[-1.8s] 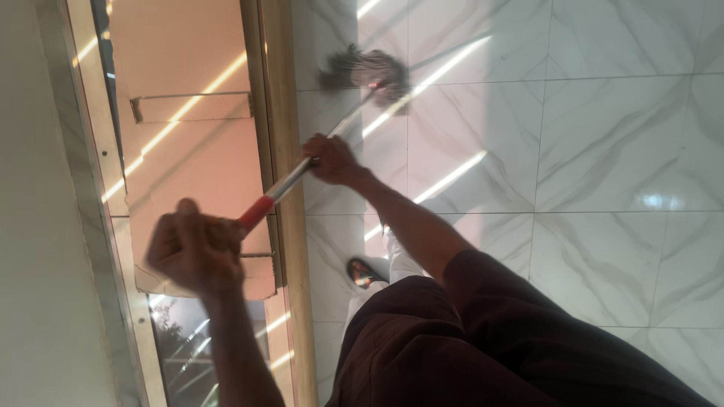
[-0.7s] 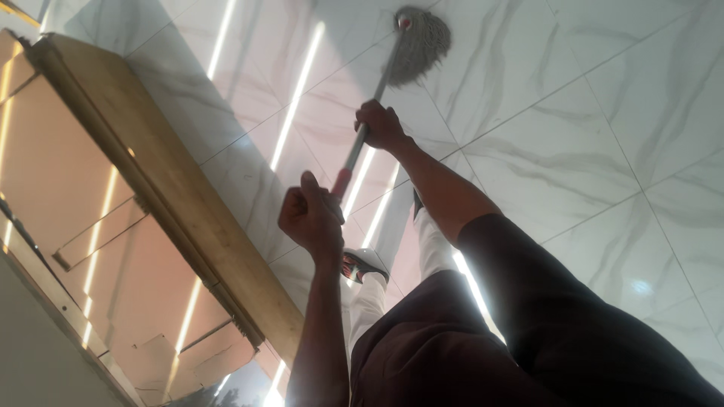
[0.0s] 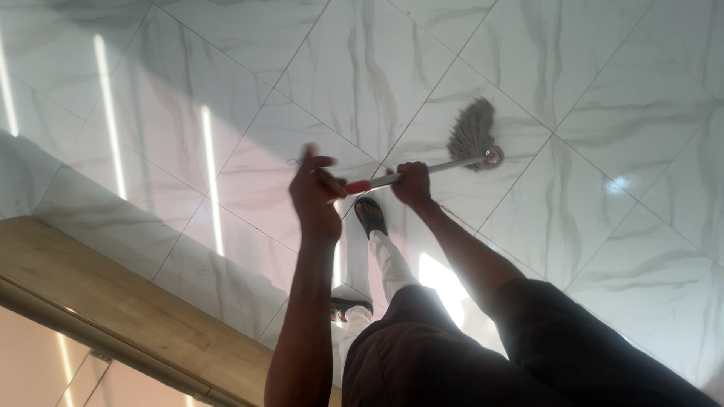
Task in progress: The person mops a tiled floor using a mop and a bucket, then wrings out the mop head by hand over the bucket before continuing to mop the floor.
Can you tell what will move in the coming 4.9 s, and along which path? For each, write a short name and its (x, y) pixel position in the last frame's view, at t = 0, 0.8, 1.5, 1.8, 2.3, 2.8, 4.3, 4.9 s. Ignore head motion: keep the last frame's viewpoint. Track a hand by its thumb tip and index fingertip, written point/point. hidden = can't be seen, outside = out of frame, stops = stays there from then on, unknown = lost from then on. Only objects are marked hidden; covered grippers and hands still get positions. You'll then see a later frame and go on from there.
grey string mop with red-grip metal handle: (436, 167) (385, 61) (484, 104) (395, 57) (434, 61) (541, 158) (570, 184) outside
left hand: (308, 151)/(331, 165) (295, 110)/(303, 145) (415, 86)/(411, 121) (333, 140)/(347, 169) (355, 125)/(366, 153) (490, 111)/(478, 136) (539, 249)/(543, 280) outside
right hand: (390, 169)/(401, 176) (343, 96)/(358, 104) (442, 118)/(443, 125) (355, 108)/(361, 111) (393, 103)/(395, 105) (488, 160)/(490, 166) (488, 194)/(492, 197) (650, 244)/(649, 245)

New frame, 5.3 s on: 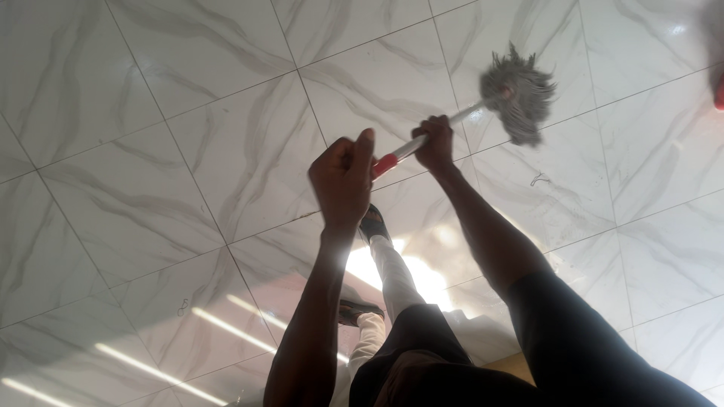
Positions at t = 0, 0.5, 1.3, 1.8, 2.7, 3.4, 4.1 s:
grey string mop with red-grip metal handle: (457, 116) (275, 160) (431, 142) (238, 86) (424, 212) (185, 276) (376, 290)
left hand: (368, 133)/(369, 166) (185, 323)/(222, 349) (310, 117)/(322, 158) (152, 189)/(204, 223) (306, 199)/(312, 232) outside (230, 352)/(256, 364)
right hand: (420, 128)/(424, 136) (263, 199)/(268, 201) (401, 129)/(400, 128) (242, 106)/(249, 108) (392, 186)/(396, 191) (196, 248)/(196, 244) (346, 253)/(351, 252)

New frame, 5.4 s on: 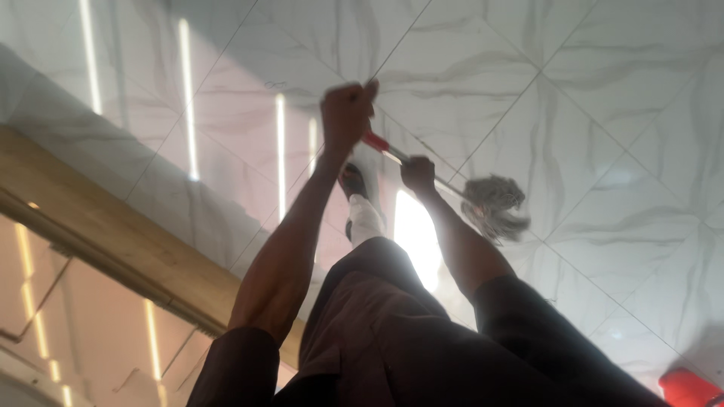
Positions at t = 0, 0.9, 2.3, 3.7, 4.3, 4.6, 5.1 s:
grey string mop with red-grip metal handle: (441, 182) (215, 126) outside (112, 360) (248, 212) (189, 267) (170, 364)
left hand: (374, 83)/(371, 110) (3, 133)/(43, 177) outside outside (132, 311)/(155, 330) outside outside
right hand: (401, 162)/(404, 170) (217, 137)/(220, 132) (46, 301)/(44, 299) (169, 350)/(161, 349) (268, 212)/(271, 213) (217, 268)/(224, 264) (201, 365)/(202, 361)

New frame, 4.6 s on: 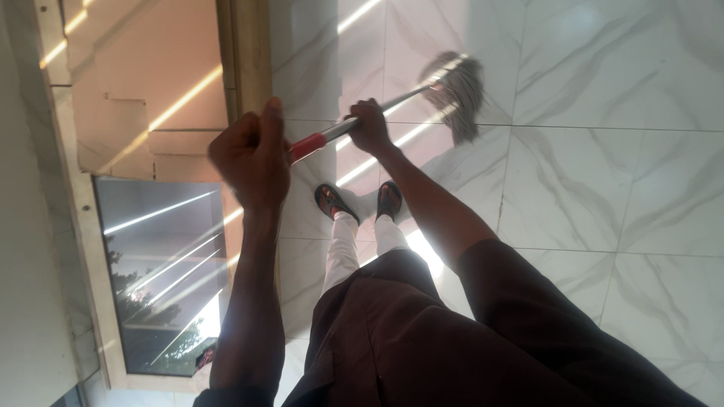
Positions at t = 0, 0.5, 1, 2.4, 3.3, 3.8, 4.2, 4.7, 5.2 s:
grey string mop with red-grip metal handle: (389, 104) (306, 152) (449, 163) (414, 250) (588, 298) (497, 211) (441, 280) (430, 324) (249, 361)
left hand: (274, 105)/(278, 150) (166, 166)/(206, 213) (326, 128)/(348, 159) (298, 297)/(294, 327) (624, 309)/(584, 314) (498, 312)/(481, 328) (379, 374)/(376, 400) (336, 377)/(339, 397) outside
right hand: (347, 121)/(357, 124) (268, 171)/(269, 168) (410, 148)/(414, 149) (370, 230)/(372, 227) (536, 239)/(537, 244) (437, 192)/(442, 200) (378, 257)/(381, 258) (390, 287)/(394, 287) (245, 326)/(247, 324)

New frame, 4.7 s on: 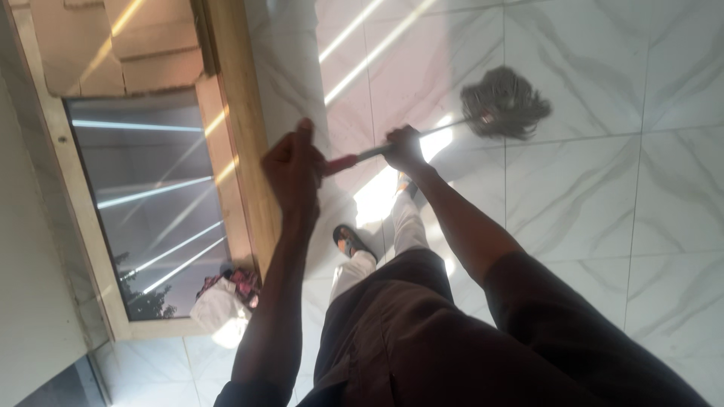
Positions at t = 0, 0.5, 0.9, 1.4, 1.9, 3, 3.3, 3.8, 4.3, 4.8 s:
grey string mop with red-grip metal handle: (427, 132) (222, 195) (229, 252) (390, 184) (352, 216) (410, 136) (347, 106) (290, 229) (419, 146) (567, 227)
left hand: (308, 128)/(315, 159) (152, 292)/(183, 314) (53, 396)/outside (289, 253)/(300, 283) (229, 329)/(255, 362) (306, 169)/(315, 199) (272, 198)/(293, 224) (232, 291)/(246, 312) (319, 224)/(337, 253) (536, 211)/(520, 239)
right hand: (384, 146)/(388, 144) (228, 203)/(230, 200) (226, 260)/(233, 262) (366, 189)/(366, 195) (320, 227)/(319, 229) (363, 133)/(376, 137) (322, 116)/(328, 114) (255, 252)/(264, 252) (362, 156)/(372, 158) (498, 192)/(496, 199)

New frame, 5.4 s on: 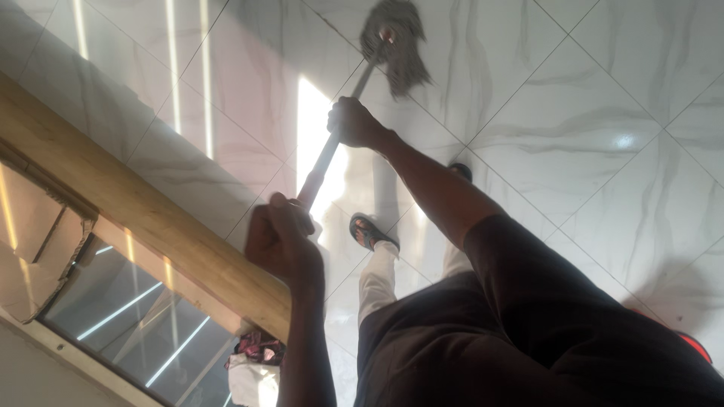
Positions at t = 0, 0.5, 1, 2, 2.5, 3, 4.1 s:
grey string mop with red-grip metal handle: (358, 90) outside (717, 80) outside (692, 244) outside outside
left hand: (273, 195)/(294, 226) (470, 28)/(472, 64) (702, 29)/(675, 60) outside outside/(721, 261) outside outside
right hand: (331, 121)/(339, 126) (445, 19)/(451, 22) (622, 87)/(621, 98) (632, 154)/(631, 154) (577, 208)/(579, 210) (622, 213)/(628, 210) outside

